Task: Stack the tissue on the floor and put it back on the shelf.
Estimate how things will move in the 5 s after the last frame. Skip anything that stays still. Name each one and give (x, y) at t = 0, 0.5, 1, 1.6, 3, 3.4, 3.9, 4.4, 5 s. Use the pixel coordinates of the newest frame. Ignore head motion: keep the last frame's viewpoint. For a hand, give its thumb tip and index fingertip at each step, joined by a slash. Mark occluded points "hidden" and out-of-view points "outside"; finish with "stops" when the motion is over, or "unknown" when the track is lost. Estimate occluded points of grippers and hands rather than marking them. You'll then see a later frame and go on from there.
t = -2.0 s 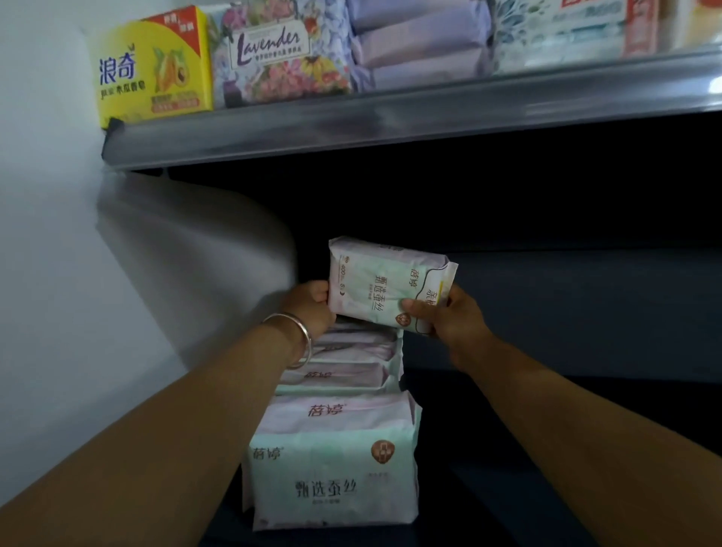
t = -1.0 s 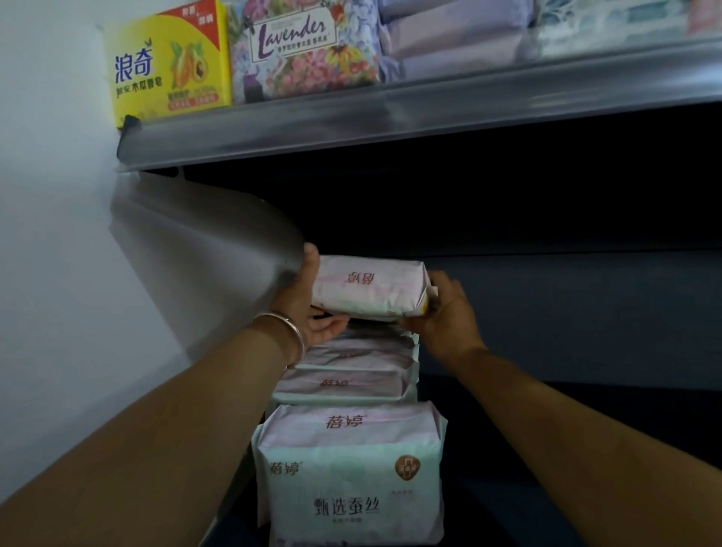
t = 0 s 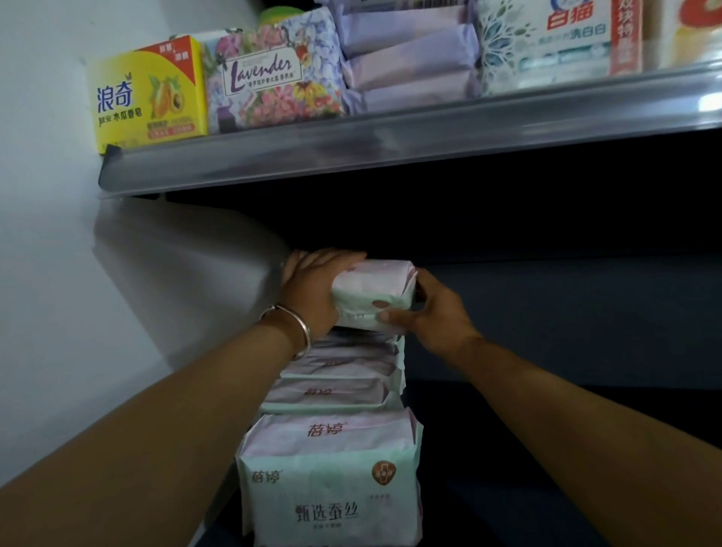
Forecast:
mint green and white tissue pack: (367, 293) (354, 312) stops
left hand: (341, 298)/(360, 255) (310, 349)/(325, 330) (319, 348)/(331, 336) (358, 368)/(367, 359) unknown
right hand: (379, 318)/(390, 278) (375, 319)/(390, 307) (384, 324)/(399, 325) (438, 398)/(433, 377) outside outside outside outside unknown

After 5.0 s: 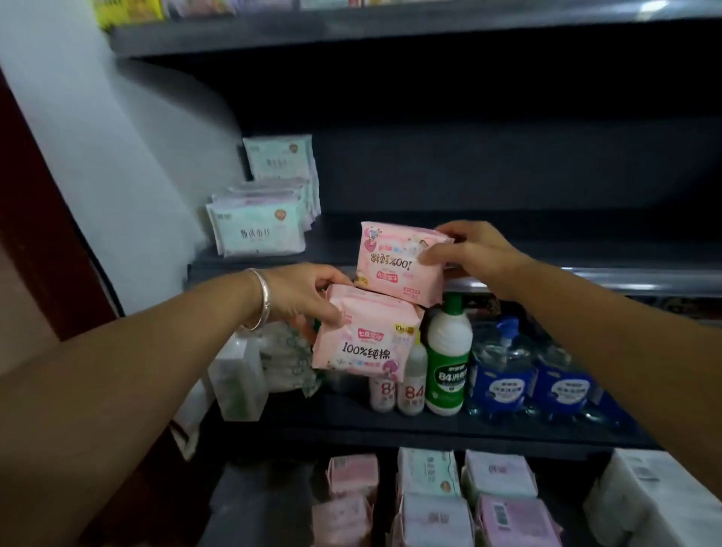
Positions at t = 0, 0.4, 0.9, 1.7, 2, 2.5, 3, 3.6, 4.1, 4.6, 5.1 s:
small pink tissue pack: (367, 333) (366, 259) (366, 203) (356, 212) (358, 206) (364, 197) (364, 198) (365, 196) (364, 184) stops
small pink tissue pack: (402, 263) (411, 194) (415, 183) (412, 203) (409, 206) (408, 201) (406, 202) (401, 202) (389, 175) (370, 204) (365, 210)
left hand: (342, 324)/(357, 294) (344, 254)/(347, 226) (345, 193)/(349, 175) (349, 218)/(354, 193) (355, 210)/(358, 189) (363, 195)/(363, 181) (359, 199)/(361, 183) (363, 200)/(366, 185) (391, 183)/(385, 182) (357, 205)/(362, 171) (346, 224)/(334, 214)
right hand: (420, 262)/(422, 244) (419, 193)/(434, 173) (422, 181)/(436, 162) (417, 200)/(431, 178) (415, 205)/(427, 182) (416, 204)/(423, 181) (414, 205)/(423, 181) (408, 205)/(417, 185) (394, 190)/(401, 191) (374, 212)/(383, 184) (367, 213)/(383, 186)

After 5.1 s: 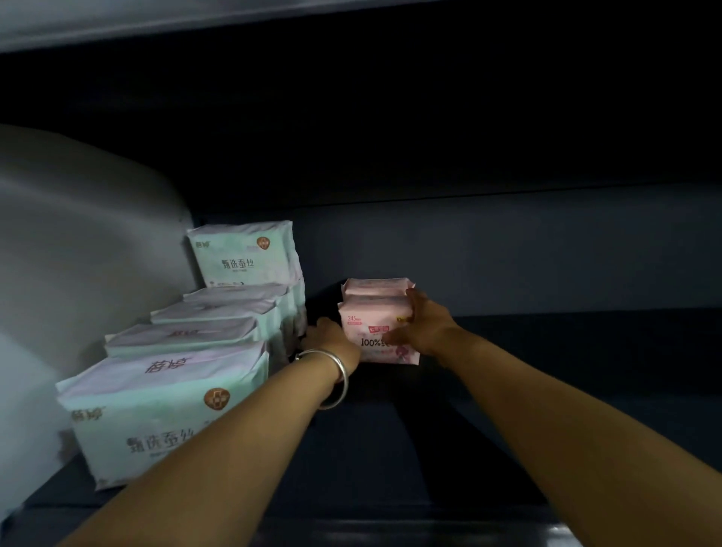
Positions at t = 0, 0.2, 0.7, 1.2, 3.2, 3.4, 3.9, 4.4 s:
small pink tissue pack: (379, 329) (379, 328) (379, 327) (376, 315) stops
small pink tissue pack: hidden hidden hidden hidden outside outside outside (584, 474)
left hand: (349, 353)/(330, 333) (352, 354)/(333, 334) (368, 365)/(352, 338) outside outside outside outside outside
right hand: (385, 338)/(405, 288) (389, 336)/(409, 283) (422, 365)/(414, 336) outside outside outside outside (720, 484)/(639, 398)

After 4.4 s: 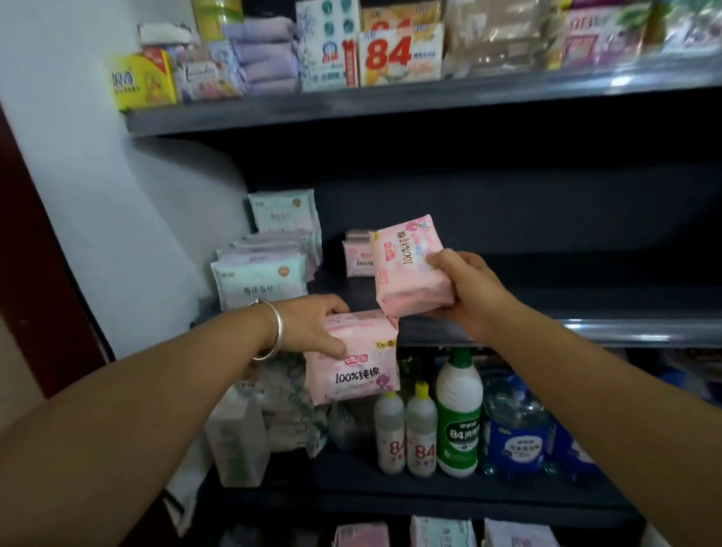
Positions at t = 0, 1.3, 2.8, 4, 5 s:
small pink tissue pack: (353, 358) (369, 269) (363, 265) stops
small pink tissue pack: (411, 266) (423, 232) (386, 226) (366, 217) (367, 217)
left hand: (347, 347)/(354, 311) (363, 267)/(371, 247) (373, 235)/(361, 204) (347, 238)/(346, 244) (353, 412)/(353, 378)
right hand: (428, 252)/(441, 251) (422, 232)/(452, 222) (391, 230)/(397, 224) (374, 225)/(381, 223) (389, 443)/(383, 407)

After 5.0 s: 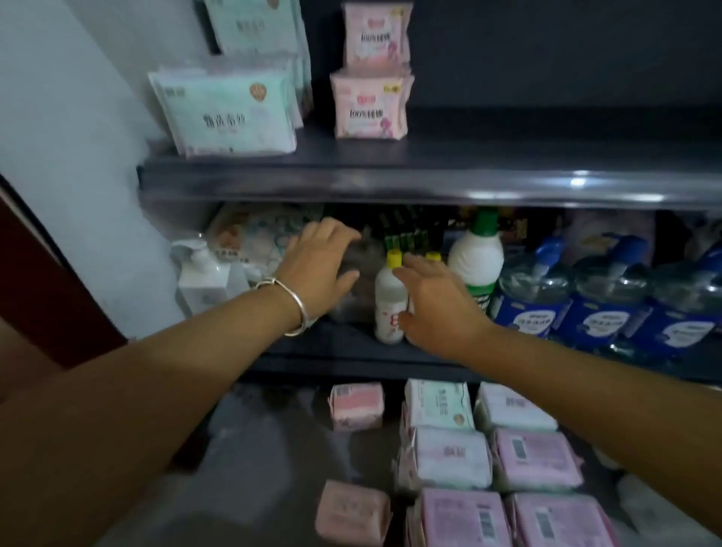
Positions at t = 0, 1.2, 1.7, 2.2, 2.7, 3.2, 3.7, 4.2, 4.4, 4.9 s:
small pink tissue pack: (353, 513) (353, 513) (352, 505) (331, 432) (368, 281) (377, 130) (370, 100) (395, 118) stops
small pink tissue pack: (357, 405) (345, 416) (353, 422) (368, 359) (438, 172) (472, 31) (459, 28) (449, 16) outside outside
left hand: (357, 281)/(357, 243) (345, 490)/(351, 439) (333, 519)/(359, 467) (304, 433)/(335, 393) (326, 280)/(367, 230) (348, 126)/(374, 81) (354, 101)/(369, 66) (377, 113)/(385, 80) (395, 82)/(390, 61) outside
right hand: (399, 315)/(393, 277) (361, 425)/(357, 393) (354, 440)/(358, 396) (363, 364)/(374, 326) (429, 169)/(429, 128) (463, 30)/outside (454, 21)/outside (445, 12)/outside outside outside

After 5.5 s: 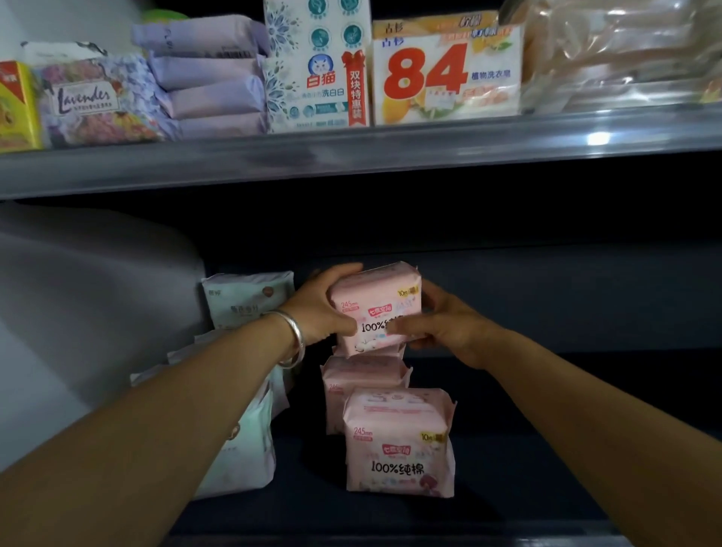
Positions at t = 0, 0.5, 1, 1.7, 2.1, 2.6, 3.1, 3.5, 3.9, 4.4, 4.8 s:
small pink tissue pack: (377, 308) (380, 298) (366, 321) (370, 327) (370, 327) hidden hidden hidden hidden hidden hidden
left hand: (354, 327)/(365, 261) (337, 320)/(320, 288) (337, 348)/(330, 348) (335, 440)/(340, 383) outside outside outside outside outside outside outside
right hand: (387, 331)/(389, 290) (377, 313)/(390, 294) (369, 339)/(377, 321) (503, 436)/(463, 390) outside outside outside outside outside outside outside

